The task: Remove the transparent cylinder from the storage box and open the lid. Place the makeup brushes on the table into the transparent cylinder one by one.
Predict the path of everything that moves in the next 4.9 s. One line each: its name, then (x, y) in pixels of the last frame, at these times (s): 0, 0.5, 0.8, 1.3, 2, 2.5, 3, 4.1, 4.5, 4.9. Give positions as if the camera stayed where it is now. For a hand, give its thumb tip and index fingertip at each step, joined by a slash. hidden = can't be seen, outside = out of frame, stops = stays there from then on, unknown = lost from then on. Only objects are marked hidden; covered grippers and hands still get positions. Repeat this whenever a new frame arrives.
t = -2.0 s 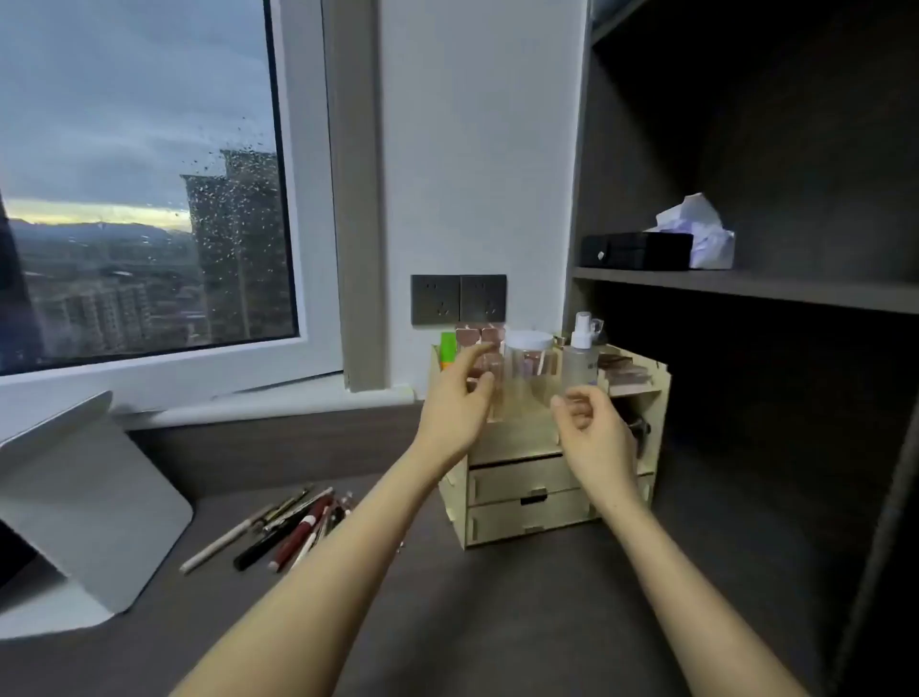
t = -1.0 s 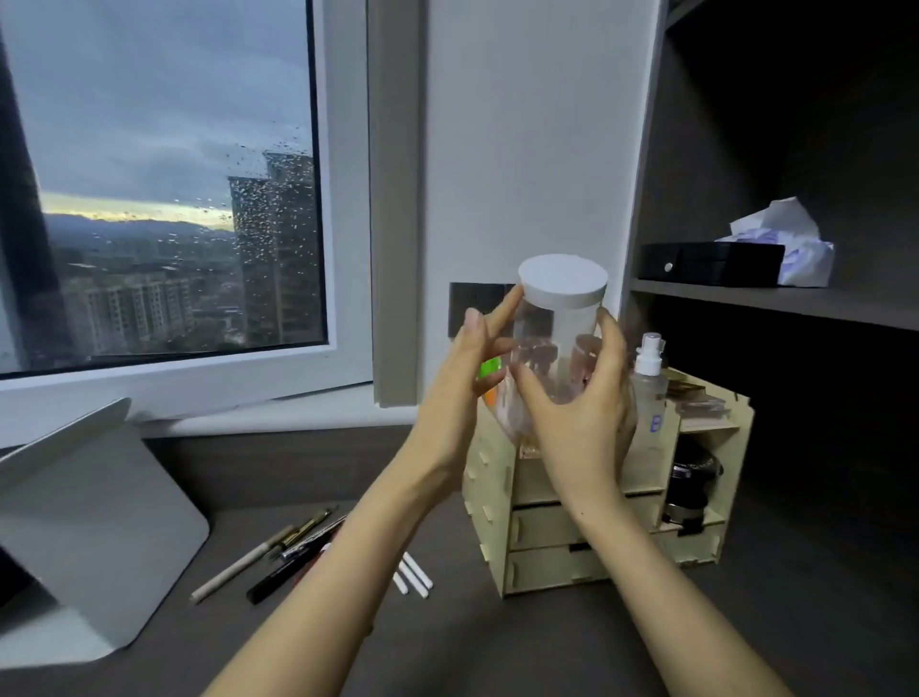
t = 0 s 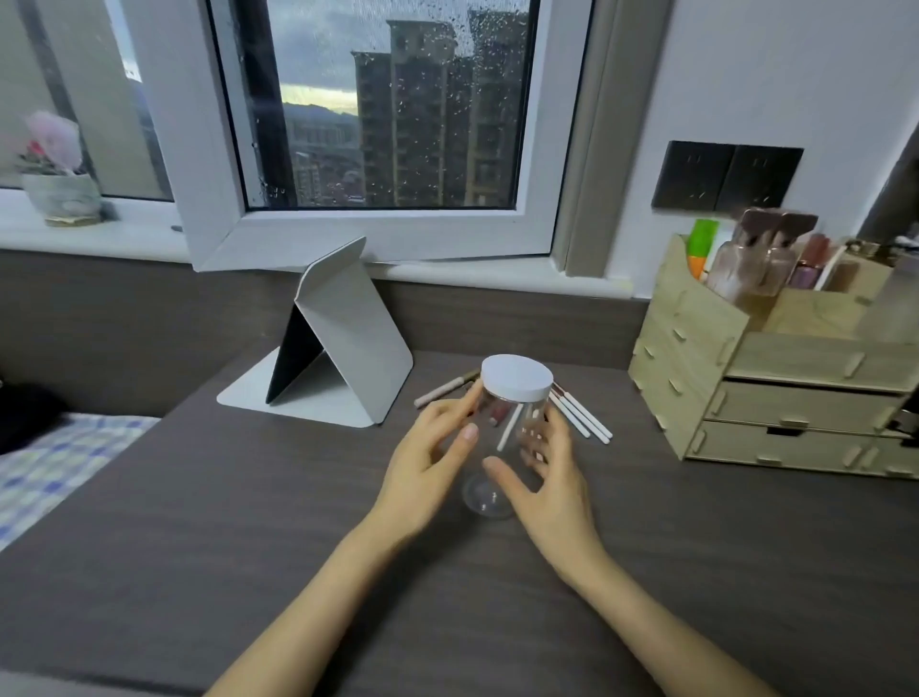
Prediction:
transparent cylinder jar: (503, 443) (497, 429) (487, 460) (484, 460) (447, 405) (442, 403) (463, 401) (400, 372) (419, 380) (445, 409)
white round lid: (517, 377) (530, 374) (524, 376) (623, 360) (623, 481) (590, 457) stops
slim black makeup pencil: (551, 428) (551, 428) (551, 428) (551, 428) (551, 428) (562, 443) (530, 350) (409, 386) (419, 404) (442, 432)
thick black makeup pen: (491, 397) (491, 397) (491, 397) (491, 397) (491, 397) (491, 397) hidden (468, 404) (499, 320) (477, 399)
left hand: (477, 424)/(482, 375) (513, 460)/(507, 369) (519, 477)/(507, 364) (507, 476)/(496, 361) (477, 425)/(420, 342) (466, 432)/(418, 352) (476, 440)/(442, 359) (415, 412)/(371, 340) (425, 421)/(391, 347) (436, 440)/(436, 369)
right hand: (484, 459)/(529, 401) (511, 363)/(526, 352) (518, 372)/(502, 366) (584, 364)/(568, 310) (575, 423)/(579, 408) (550, 411)/(550, 408) (514, 356)/(533, 340) (472, 397)/(464, 398) (487, 316)/(483, 296) (490, 399)/(497, 384)

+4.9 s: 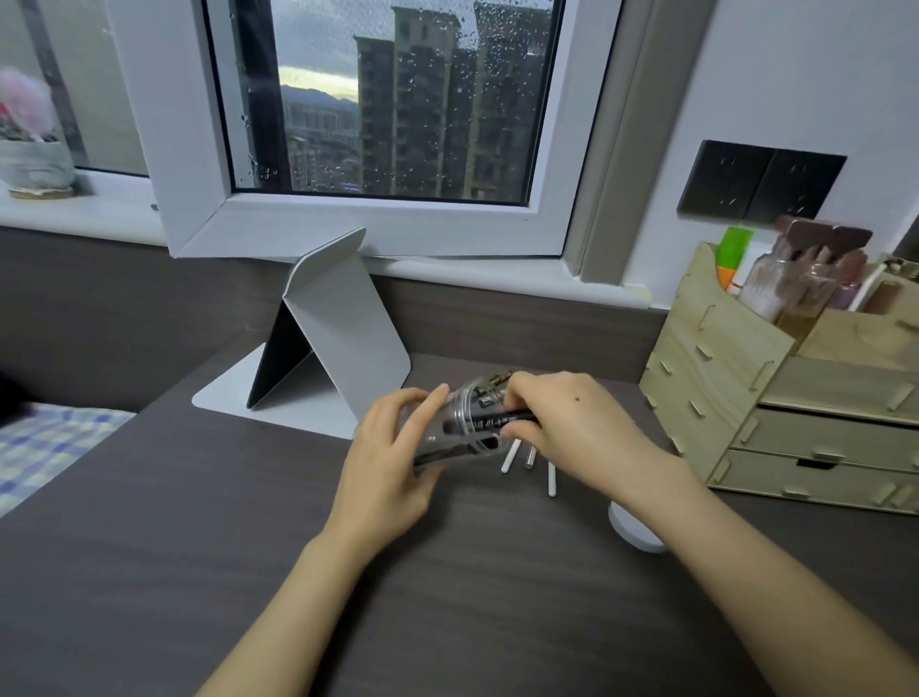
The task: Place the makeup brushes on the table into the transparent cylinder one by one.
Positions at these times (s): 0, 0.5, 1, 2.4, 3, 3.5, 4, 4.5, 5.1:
transparent cylinder jar: (448, 427) (437, 406) (428, 397) (416, 394) (421, 391) (436, 402) (439, 419) (425, 398) (409, 390)
slim black makeup pencil: (445, 454) (428, 435) (414, 432) hidden hidden hidden hidden hidden hidden
thick black makeup pen: (488, 421) (440, 423) (427, 419) hidden hidden hidden hidden hidden hidden
dark red makeup tube: (521, 412) (521, 412) (503, 427) (423, 420) (414, 410) (423, 426) (433, 443) (433, 411) (418, 393)
silver makeup pencil: (506, 391) (506, 391) (506, 391) (506, 391) (489, 397) (530, 375) (465, 432) (408, 432) (404, 423)
left hand: (437, 460)/(440, 382) (429, 449)/(409, 365) (427, 446)/(398, 361) (419, 439)/(383, 359) (422, 440)/(387, 359) (429, 436)/(404, 363) (431, 446)/(428, 375) (425, 441)/(392, 361) (426, 435)/(380, 355)
right hand: (501, 419)/(508, 403) (540, 372)/(528, 388) (520, 396)/(534, 386) (558, 363)/(528, 370) (512, 388)/(506, 384) (532, 382)/(520, 372) (469, 434)/(459, 413) (516, 382)/(505, 364) (524, 377)/(510, 372)

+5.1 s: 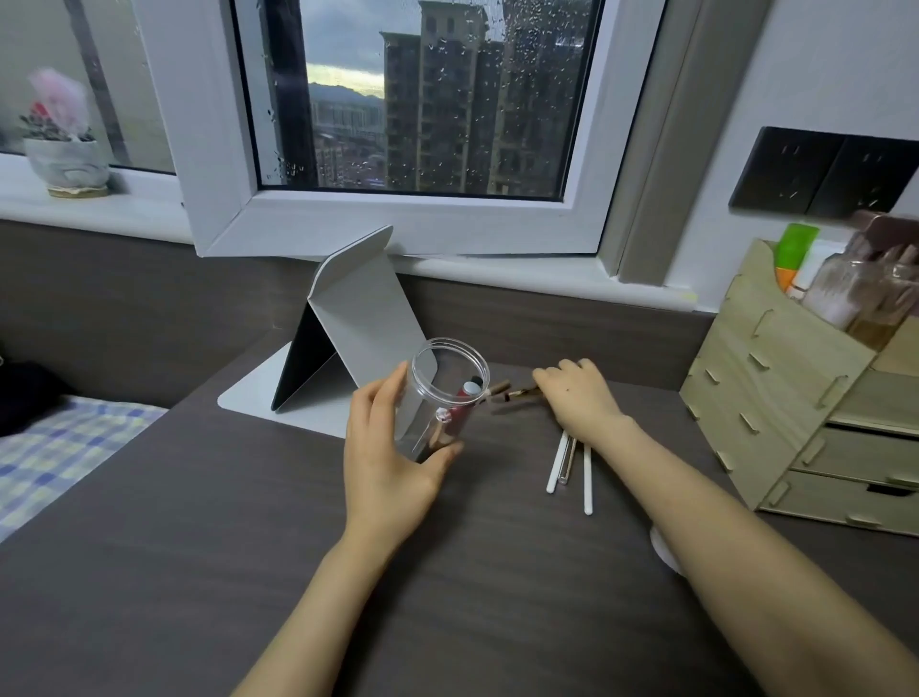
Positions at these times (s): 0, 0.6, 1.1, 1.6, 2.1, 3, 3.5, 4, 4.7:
transparent cylinder jar: (438, 398) (489, 445) (481, 429) (451, 401) (455, 406) (490, 450) (481, 432) (482, 433) (480, 441)
dark red makeup tube: (454, 412) (497, 470) (487, 447) (463, 414) (464, 421) (493, 479) (490, 450) (493, 452) (494, 461)
gold makeup pencil: (523, 392) (541, 457) (480, 439) hidden hidden hidden hidden hidden hidden
long beige makeup pencil: (481, 395) (481, 395) (485, 401) (487, 405) (518, 399) (490, 461) (468, 439) hidden hidden
thin silver makeup brush: (567, 460) (567, 460) (567, 460) (567, 460) (567, 460) (567, 460) (567, 460) (573, 457) (554, 440)
left hand: (455, 446)/(409, 362) (474, 473)/(480, 395) (466, 459)/(454, 381) (449, 446)/(415, 363) (449, 450)/(420, 367) (479, 476)/(487, 404) (468, 467)/(458, 389) (469, 468)/(462, 389) (476, 473)/(471, 392)
right hand: (557, 383)/(542, 377) (540, 459)/(550, 437) (576, 373)/(550, 389) (509, 397)/(501, 384) (552, 385)/(544, 385) (539, 454)/(529, 455) (593, 420)/(603, 427) (571, 422)/(576, 418) (534, 418)/(528, 430)

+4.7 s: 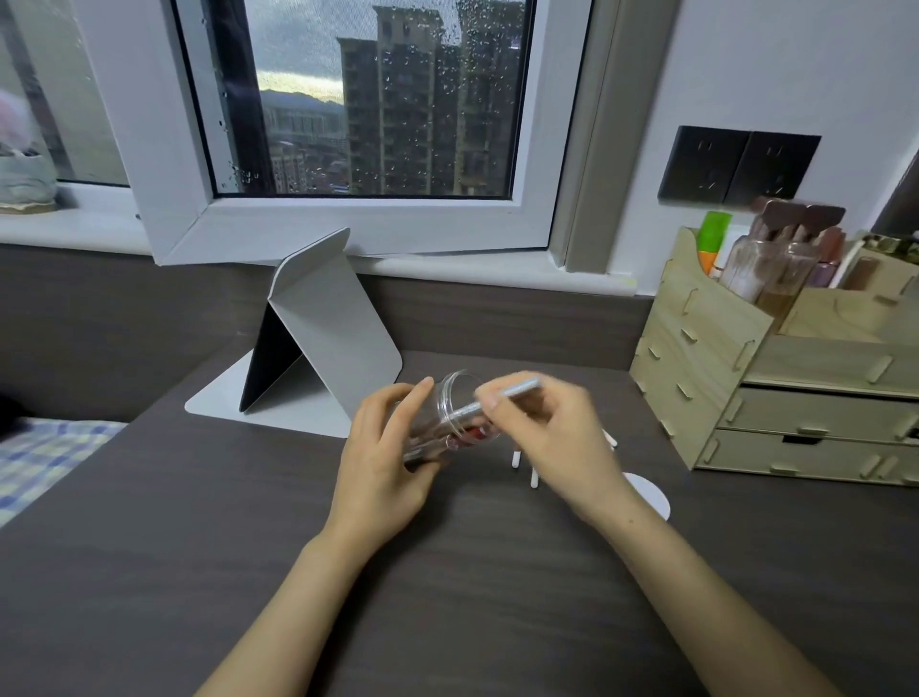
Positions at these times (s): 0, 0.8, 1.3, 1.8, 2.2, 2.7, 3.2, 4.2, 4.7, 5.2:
thin silver makeup brush: (488, 402) (444, 427) hidden hidden hidden hidden hidden hidden hidden hidden
white-handled makeup brush: (534, 477) (534, 477) (584, 378) (472, 406) (450, 414) (447, 410) hidden hidden hidden hidden
white-handled makeup brush: (515, 458) (515, 458) (515, 458) (515, 458) (515, 458) (515, 458) (515, 458) (519, 411) (485, 371) (449, 403)
white-handled makeup brush: (591, 418) (591, 418) (591, 418) (591, 418) (573, 403) (597, 367) (488, 391) (443, 414) hidden hidden
right hand: (481, 393)/(476, 403) (541, 412)/(557, 417) (595, 357)/(590, 365) (486, 400)/(487, 390) (590, 396)/(586, 402) (606, 391)/(604, 388) (474, 397)/(469, 388) (518, 390)/(522, 409) (483, 377)/(478, 376) (578, 372)/(566, 378)

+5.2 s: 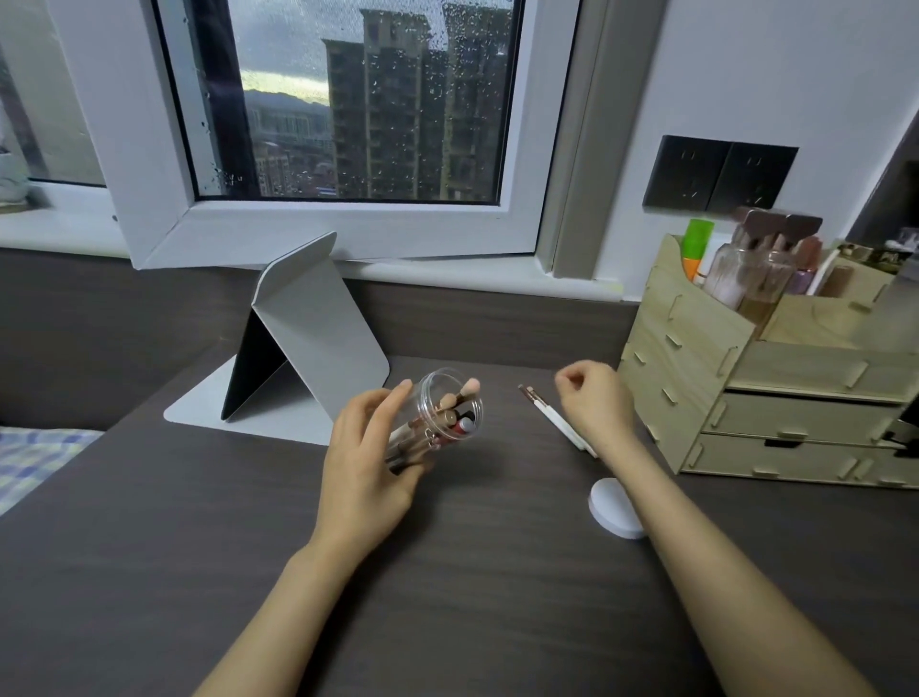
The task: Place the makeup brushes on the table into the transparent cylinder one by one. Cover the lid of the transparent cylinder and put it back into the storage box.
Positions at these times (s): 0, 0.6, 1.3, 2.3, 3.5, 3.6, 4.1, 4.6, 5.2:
transparent cylinder jar: (434, 418) (432, 419) (430, 426) (430, 418) (427, 417) (430, 418) (442, 423) (480, 457) (499, 489)
white round lid: (616, 509) (616, 509) (616, 509) (616, 509) (616, 509) (629, 520) (679, 497) hidden hidden
white-handled makeup brush: (566, 424) (566, 407) (455, 403) (427, 413) hidden hidden hidden hidden hidden
white-handled makeup brush: (556, 421) (556, 421) hidden (545, 373) (431, 414) hidden hidden hidden hidden
left hand: (424, 462)/(406, 381) (422, 462)/(406, 380) (425, 462)/(411, 383) (419, 461)/(403, 381) (428, 463)/(403, 379) (430, 463)/(408, 379) (444, 474)/(422, 387) (485, 514)/(480, 404) (514, 553)/(513, 429)
right hand: (566, 378)/(554, 384) (566, 414)/(571, 422) (454, 400)/(455, 388) (543, 377)/(538, 367) (572, 501)/(582, 455) (579, 520)/(580, 465) (593, 412)/(571, 392) (527, 468)/(506, 395) (528, 452)/(514, 395)

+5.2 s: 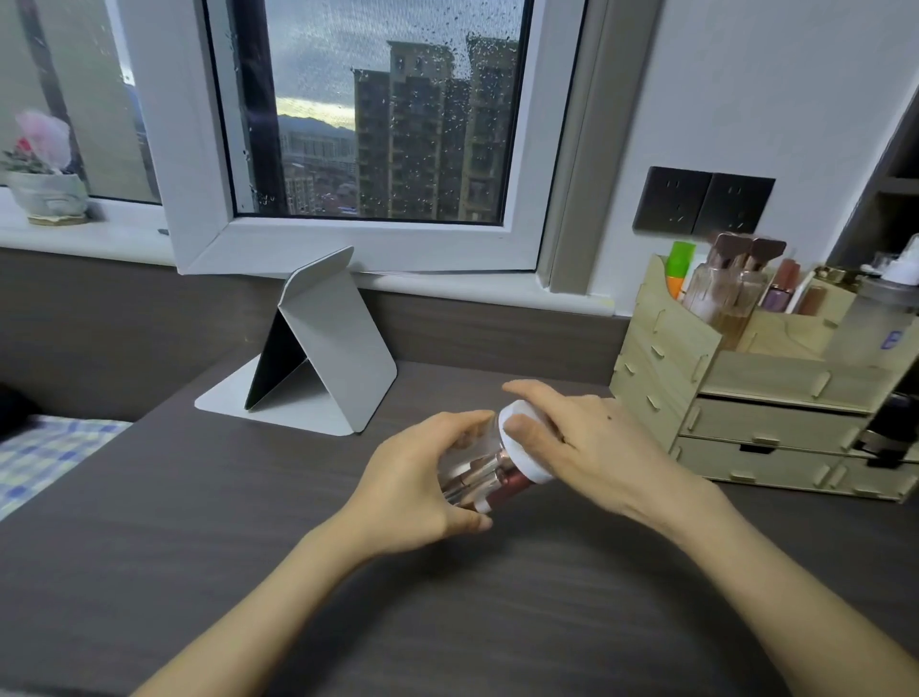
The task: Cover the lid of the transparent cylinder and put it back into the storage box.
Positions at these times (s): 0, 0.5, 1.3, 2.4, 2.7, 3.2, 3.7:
transparent cylinder jar: (481, 466) (477, 471) (476, 452) (827, 259) (813, 283) (821, 293) (806, 310)
white round lid: (527, 440) (515, 452) (515, 428) outside (891, 193) (882, 211) (851, 239)
left hand: (491, 521)/(496, 416) (482, 524)/(491, 423) (476, 503)/(484, 408) (756, 292)/(811, 213) (751, 305)/(783, 242) (755, 317)/(789, 253) (753, 318)/(767, 288)
right hand: (500, 426)/(498, 385) (493, 460)/(510, 431) (502, 451)/(506, 398) (840, 205)/(891, 173) (813, 219)/(846, 197) (818, 237)/(842, 222) (786, 262)/(794, 264)

